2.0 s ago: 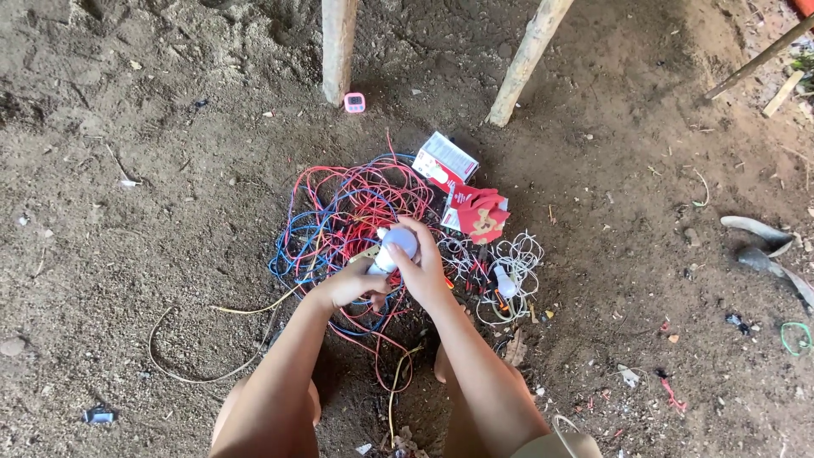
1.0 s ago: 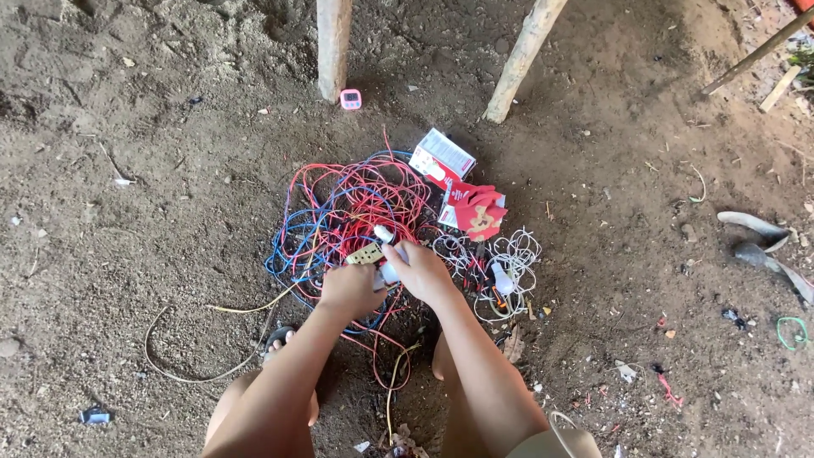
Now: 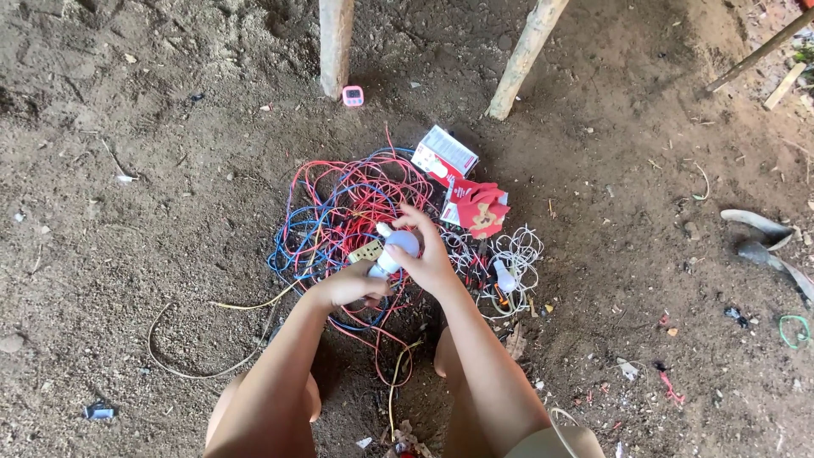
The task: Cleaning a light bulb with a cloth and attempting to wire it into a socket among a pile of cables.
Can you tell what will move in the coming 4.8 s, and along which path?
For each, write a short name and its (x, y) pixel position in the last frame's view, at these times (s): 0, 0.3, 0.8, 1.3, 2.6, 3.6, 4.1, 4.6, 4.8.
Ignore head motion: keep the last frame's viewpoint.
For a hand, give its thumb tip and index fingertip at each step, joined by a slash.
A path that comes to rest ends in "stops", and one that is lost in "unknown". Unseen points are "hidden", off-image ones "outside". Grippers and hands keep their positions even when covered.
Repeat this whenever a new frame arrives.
left hand: (386, 293)/(389, 293) (390, 290)/(387, 286) (389, 285)/(385, 281) (387, 286)/(378, 270) (395, 282)/(380, 270) (405, 279)/(390, 281) (371, 274)/(362, 251) (390, 278)/(378, 261) (391, 278)/(381, 264)
right hand: (389, 244)/(401, 204) (389, 243)/(416, 190) (395, 244)/(432, 186) (392, 242)/(413, 199) (391, 249)/(404, 228) (393, 239)/(434, 195) (383, 245)/(405, 220) (389, 250)/(397, 227) (387, 244)/(418, 199)

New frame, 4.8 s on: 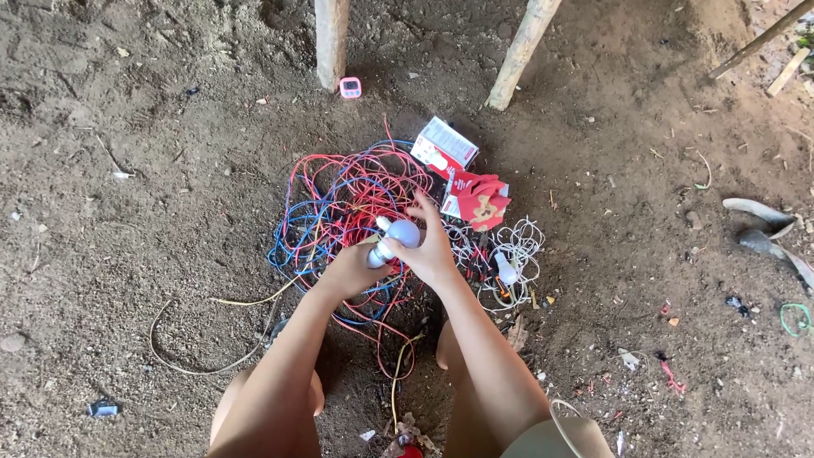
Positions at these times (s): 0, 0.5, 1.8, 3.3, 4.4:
white light bulb: (399, 238) (397, 231) (403, 246) (378, 243) hidden
white bulb socket: (376, 257) (374, 256) (375, 262) (349, 236) hidden
left hand: (392, 271)/(381, 258) (398, 276)/(393, 273) (380, 275)/(375, 258) (372, 230)/(375, 232) unknown
right hand: (387, 238)/(418, 192) (389, 240)/(451, 185) (394, 240)/(414, 198) (451, 224)/(451, 224) (461, 218)/(467, 211)

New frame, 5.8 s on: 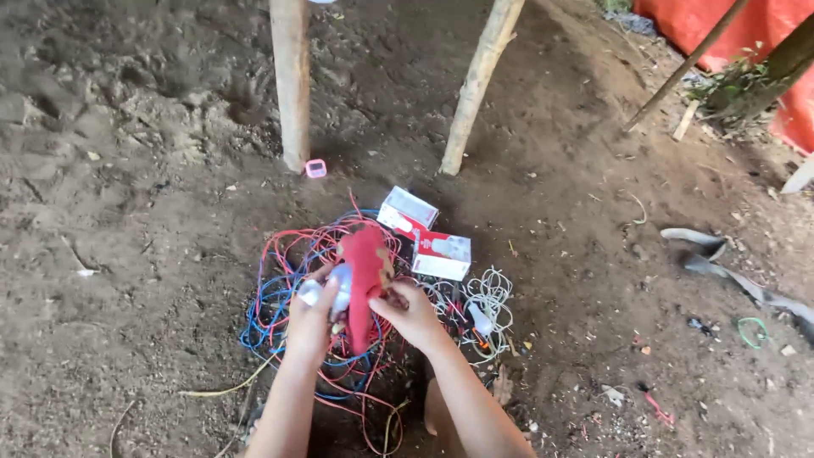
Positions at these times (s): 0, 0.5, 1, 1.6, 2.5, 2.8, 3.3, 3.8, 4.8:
white light bulb: (340, 285) (354, 298) (369, 311) (361, 311) (350, 312) stops
white bulb socket: (310, 293) (339, 298) (340, 312) (329, 303) (319, 304) (314, 306) (322, 305) (328, 305) (320, 303)
red cloth with tan patch: (365, 277) (372, 302) (389, 308) (368, 315) (378, 319) (381, 329) (368, 323) (368, 321) (365, 330)
left hand: (338, 281)/(333, 269) (366, 300)/(360, 292) (367, 304)/(365, 297) (353, 299)/(350, 300) (348, 301)/(345, 303) (331, 296)/(345, 307) (349, 294)/(341, 315) (351, 297)/(346, 315) (349, 291)/(335, 314)
right hand: (366, 305)/(377, 295) (357, 318)/(375, 263) (381, 274)/(395, 261) (352, 317)/(365, 275) (370, 298)/(375, 287) (371, 303)/(368, 292) (355, 351)/(360, 293) (361, 356)/(365, 307) (352, 337)/(361, 308)

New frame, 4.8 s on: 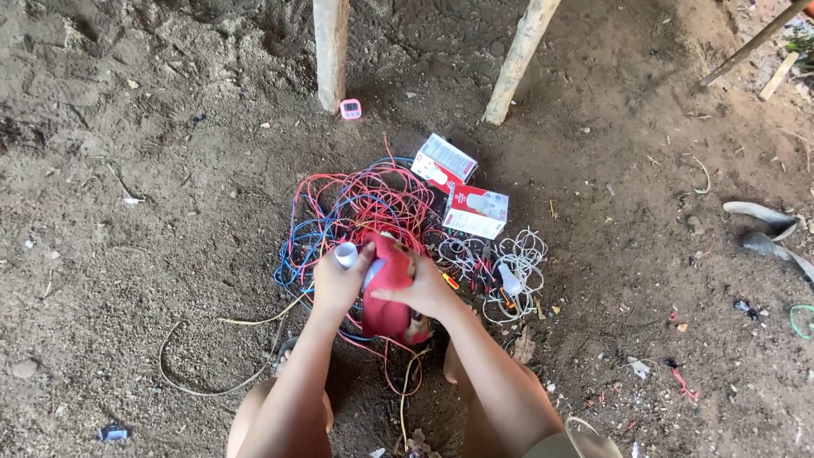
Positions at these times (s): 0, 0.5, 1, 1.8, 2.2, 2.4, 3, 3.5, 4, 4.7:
red cloth with tan patch: (392, 288) (391, 280) (404, 274) (398, 271) (399, 272) (384, 270) (388, 280) (384, 288) (388, 278) (387, 294)
right hand: (378, 293)/(389, 263) (375, 270)/(386, 248) (402, 232)/(407, 239) (392, 243)/(403, 237) (391, 243)/(401, 243) (363, 274)/(392, 231) (376, 298)/(389, 255) (368, 281)/(380, 257) (372, 291)/(386, 254) (367, 278)/(378, 261)

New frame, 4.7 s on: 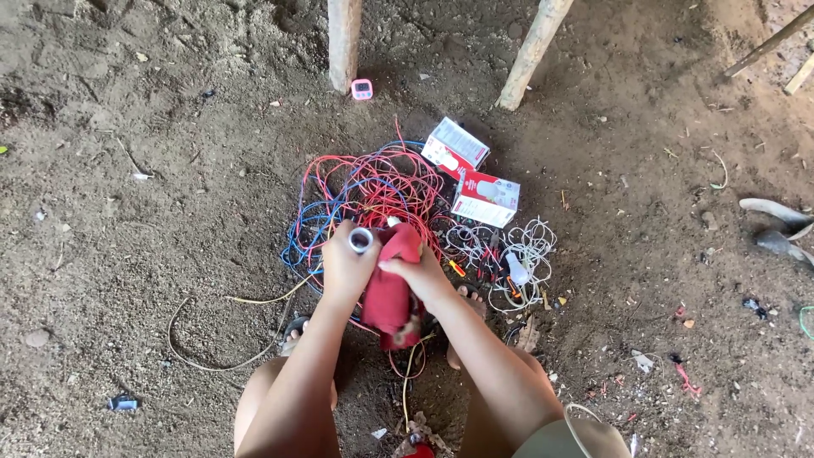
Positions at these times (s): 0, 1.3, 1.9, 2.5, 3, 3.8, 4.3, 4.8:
white bulb socket: (361, 239) (359, 238) (357, 235) (357, 237) (359, 244) (345, 238) (354, 241) (372, 262)
red cloth with tan patch: (394, 280) (401, 267) (402, 258) (398, 258) (402, 254) (406, 257) (407, 257) (408, 249)
right hand: (374, 263)/(386, 246) (384, 269)/(404, 235) (384, 261)/(409, 227) (386, 258)/(405, 229) (383, 259)/(407, 230) (385, 260)/(408, 234) (381, 262)/(409, 226) (397, 256)/(414, 224)

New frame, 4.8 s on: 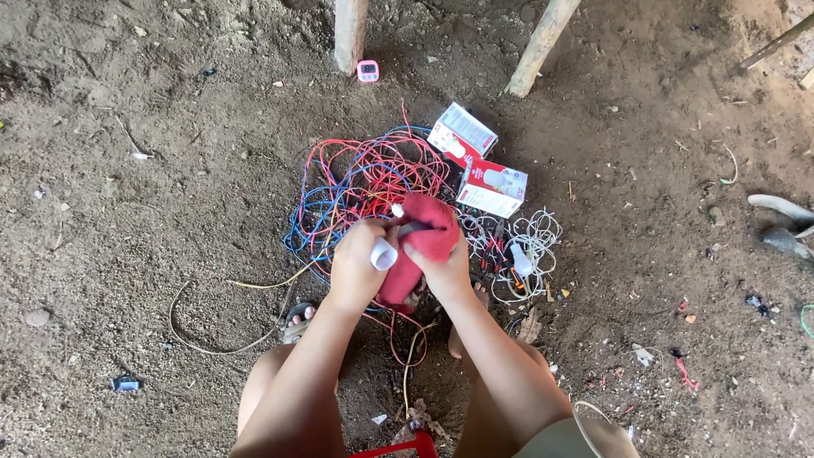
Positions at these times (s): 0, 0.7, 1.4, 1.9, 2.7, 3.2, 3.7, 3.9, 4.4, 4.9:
white bulb socket: (383, 254) (363, 223) (377, 233) (365, 224) (371, 230) (368, 227) (373, 229) (380, 234) (369, 226) (377, 230)
left hand: (399, 226)/(388, 235) (391, 218)/(383, 236) (408, 229)/(403, 218) (398, 219)/(393, 212) (400, 231)/(396, 217) (403, 231)/(397, 221) (407, 232)/(401, 219) (406, 239)/(407, 222) (401, 223)/(393, 224) (402, 235)/(398, 223)
right hand: (408, 249)/(427, 216) (403, 241)/(425, 216) (409, 231)/(436, 198) (406, 232)/(434, 201) (412, 241)/(436, 201) (410, 238)/(436, 205) (412, 236)/(437, 202) (410, 232)/(438, 201) (408, 234)/(437, 209) (406, 235)/(430, 207)

